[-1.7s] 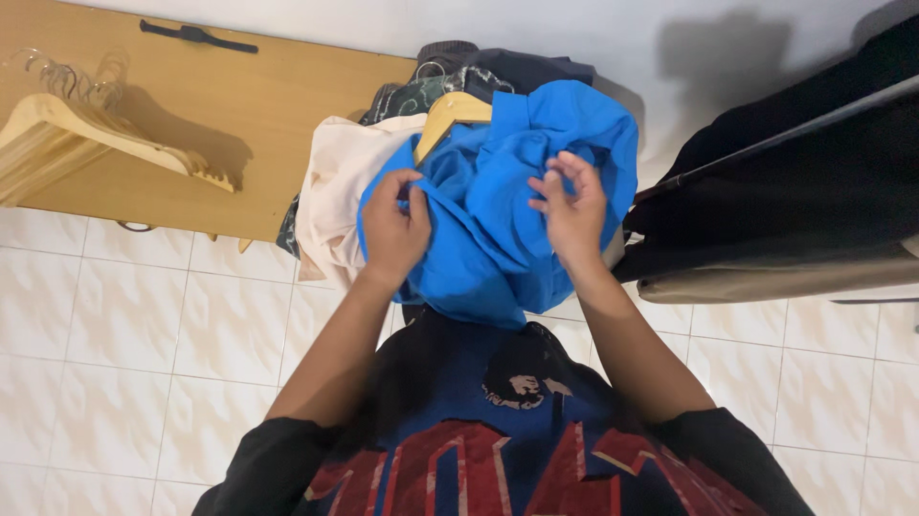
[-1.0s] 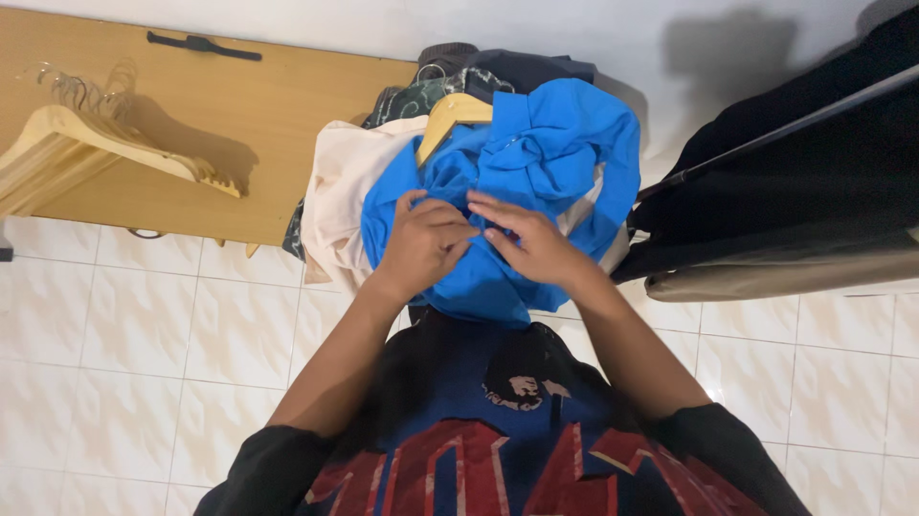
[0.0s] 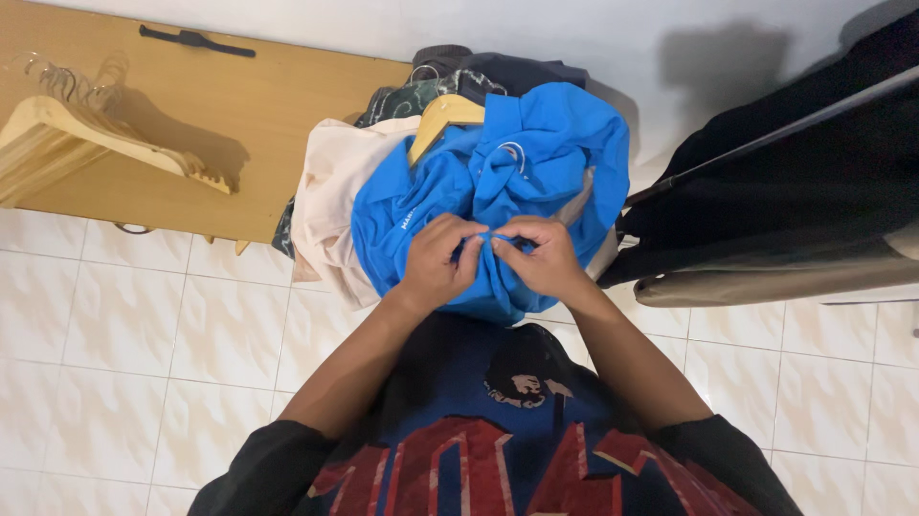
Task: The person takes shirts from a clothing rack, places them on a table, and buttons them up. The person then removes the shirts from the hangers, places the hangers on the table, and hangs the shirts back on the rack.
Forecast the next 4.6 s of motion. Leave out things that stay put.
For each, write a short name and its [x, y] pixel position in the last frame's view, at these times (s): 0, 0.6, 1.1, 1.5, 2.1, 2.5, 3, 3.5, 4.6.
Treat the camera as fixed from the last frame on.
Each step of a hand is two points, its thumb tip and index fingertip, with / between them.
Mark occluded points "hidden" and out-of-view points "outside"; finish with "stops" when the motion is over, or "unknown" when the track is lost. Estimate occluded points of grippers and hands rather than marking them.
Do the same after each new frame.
blue button-up shirt: [495, 196] [487, 197] [500, 201] [501, 205] [510, 213] [509, 219] [525, 205] [532, 235] [497, 188]
wooden hanger: [449, 112] [449, 112] [449, 112] [449, 112] [449, 112] [449, 112] [480, 104] [624, 96] [673, 188]
left hand: [480, 238]/[484, 229] [467, 231]/[469, 225] [470, 235]/[468, 228] [470, 232]/[470, 225] [454, 281]/[463, 276] [425, 206]/[389, 173] [435, 221]/[426, 182] [411, 231]/[419, 206] [528, 38]/[564, 8]
right hand: [494, 244]/[494, 241] [484, 238]/[485, 244] [484, 236]/[481, 235] [486, 240]/[482, 239] [653, 169]/[653, 175] [548, 218]/[603, 173] [498, 212]/[501, 191] [583, 120]/[570, 126] [628, 263]/[626, 241]

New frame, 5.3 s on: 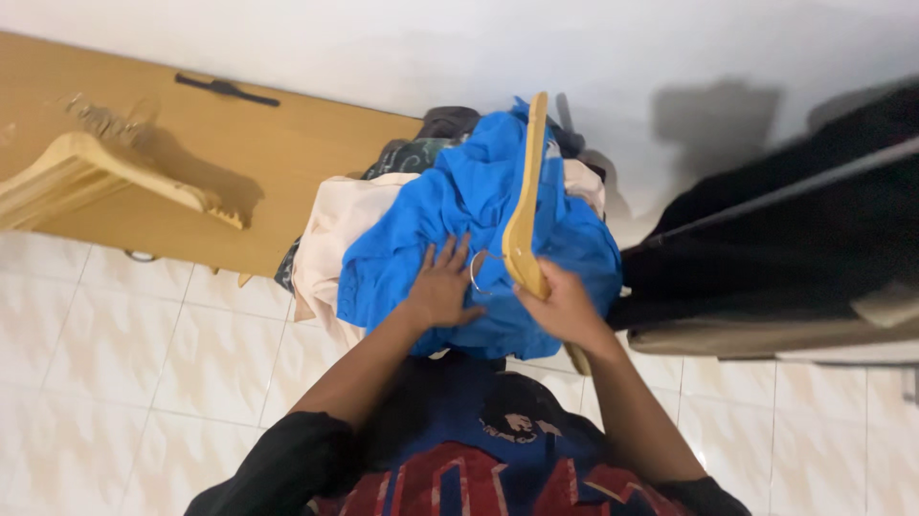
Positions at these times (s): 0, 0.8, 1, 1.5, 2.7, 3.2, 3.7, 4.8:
blue button-up shirt: [481, 229] [496, 283] stops
wooden hanger: [520, 251] [362, 278] [238, 313] [99, 306] [114, 209] [197, 222] [215, 224] [92, 208]
left hand: [488, 309]/[485, 250] [375, 373]/[361, 347] [294, 398]/[289, 385] [222, 406]/[159, 376] [102, 277]/[89, 256] [156, 276]/[150, 257] [174, 281]/[174, 258] [355, 293]/[361, 259]
right hand: [515, 288]/[518, 273] [355, 329]/[362, 301] [309, 343]/[299, 312] [174, 375]/[160, 350] [191, 266]/[190, 237] [275, 256]/[285, 240] [297, 257]/[303, 240] [439, 344]/[445, 333]

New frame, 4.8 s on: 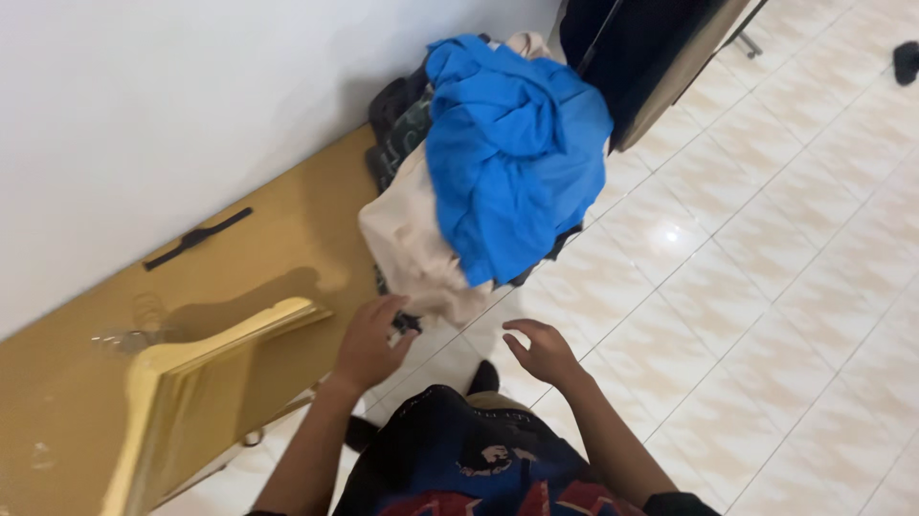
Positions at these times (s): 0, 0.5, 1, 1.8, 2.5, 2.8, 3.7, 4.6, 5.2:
blue button-up shirt: [513, 158] [513, 158] [563, 207] [575, 209] [594, 268] hidden hidden hidden hidden
white and red polo shirt: hidden hidden hidden hidden [408, 217] [421, 237] [425, 250] [482, 315] [471, 301]
pile of mixed clothes: [428, 193] [428, 193] [481, 213] [529, 206] [458, 245] [469, 243] [408, 256] stops
left hand: [413, 330]/[403, 296] [424, 296]/[405, 272] [452, 253]/[411, 246] [520, 257]/[506, 237] [573, 280]/[549, 239] [483, 304]/[462, 270] [472, 340]/[460, 305] [413, 312]/[405, 312] [408, 343]/[399, 331]
right hand: [507, 340]/[506, 328] [564, 322]/[565, 302] [619, 253]/[643, 230] [559, 252]/[553, 235] [553, 230]/[539, 233] [606, 236]/[603, 228] [495, 218]/[506, 212] [610, 221]/[598, 222] [569, 210]/[573, 215]

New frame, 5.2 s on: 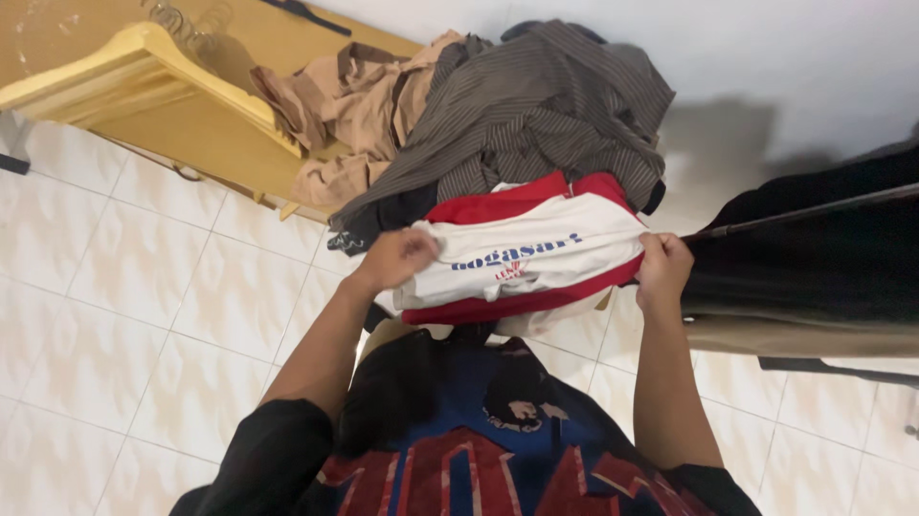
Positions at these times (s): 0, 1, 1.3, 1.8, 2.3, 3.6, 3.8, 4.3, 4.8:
wooden hanger: [144, 37] [144, 37] [144, 37] [144, 37] [144, 37] [144, 37] [132, 63] outside [67, 129]
white and red polo shirt: [517, 255] [382, 280] [313, 303] [223, 287] [280, 306] [145, 321] [119, 289] [99, 280] [190, 298]
left hand: [435, 259]/[431, 245] [236, 243]/[202, 257] [182, 320]/[164, 293] [60, 326]/[56, 300] [282, 284]/[294, 279] [163, 340]/[178, 344] [134, 316]/[157, 313] [92, 291]/[125, 284] [160, 282]/[195, 275]
right hand: [645, 234]/[646, 241] [516, 214]/[545, 220] [444, 229]/[469, 224] [400, 211]/[397, 199] [283, 364]/[263, 324] [288, 148]/[293, 118] [296, 142]/[297, 118] [286, 145]/[277, 123] [287, 225]/[293, 202]

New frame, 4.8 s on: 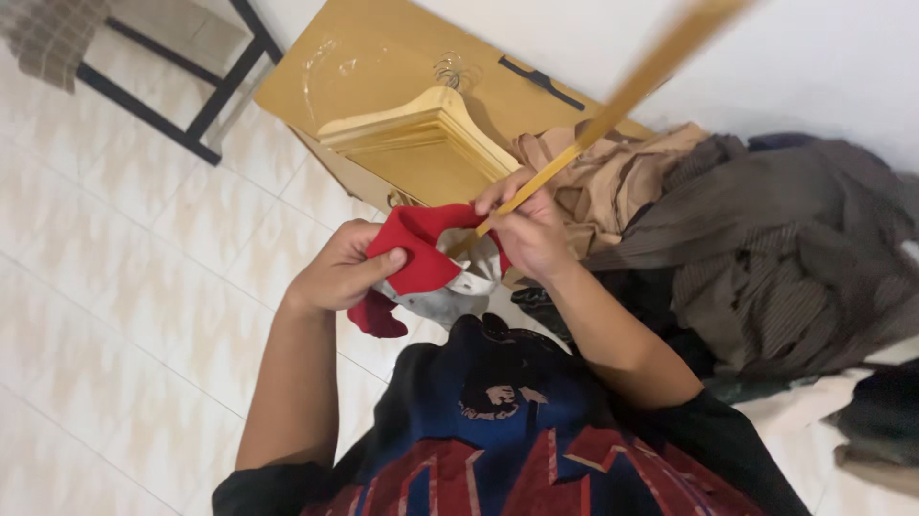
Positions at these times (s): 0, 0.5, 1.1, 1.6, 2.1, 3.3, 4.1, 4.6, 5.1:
wooden hanger: [610, 118] [745, 326] outside outside outside outside outside outside outside
white and red polo shirt: [431, 272] [539, 323] [712, 363] [802, 384] [865, 414] [836, 385] [902, 426] outside outside
left hand: [399, 253]/[420, 252] [527, 295]/[541, 298] [720, 332]/[725, 347] [816, 358]/[815, 360] [886, 332]/[879, 345] [778, 279]/[777, 267] [908, 363]/[913, 350] outside outside
right hand: [494, 221]/[510, 200] [631, 305]/[639, 297] [788, 357]/[810, 359] [875, 412]/[883, 399] outside outside outside outside outside

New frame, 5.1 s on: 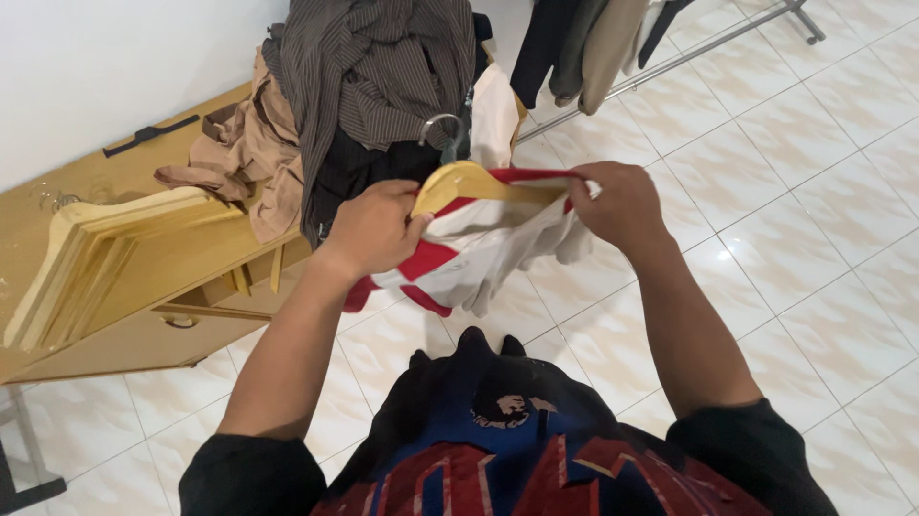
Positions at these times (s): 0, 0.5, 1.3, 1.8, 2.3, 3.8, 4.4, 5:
wooden hanger: [462, 181] [448, 149] [591, 123] [772, 157] [901, 207] outside outside outside
white and red polo shirt: [467, 244] [432, 232] [506, 229] [623, 212] [775, 264] [774, 63] outside outside
left hand: [428, 212]/[418, 206] [411, 192]/[401, 190] [399, 211]/[394, 192] [381, 228]/[383, 214] [712, 261]/[742, 210] [761, 53]/[735, 41] outside outside
right hand: [569, 183]/[568, 178] [543, 206]/[564, 172] [604, 174]/[641, 168] [758, 187]/[809, 190] [870, 228]/outside outside outside outside

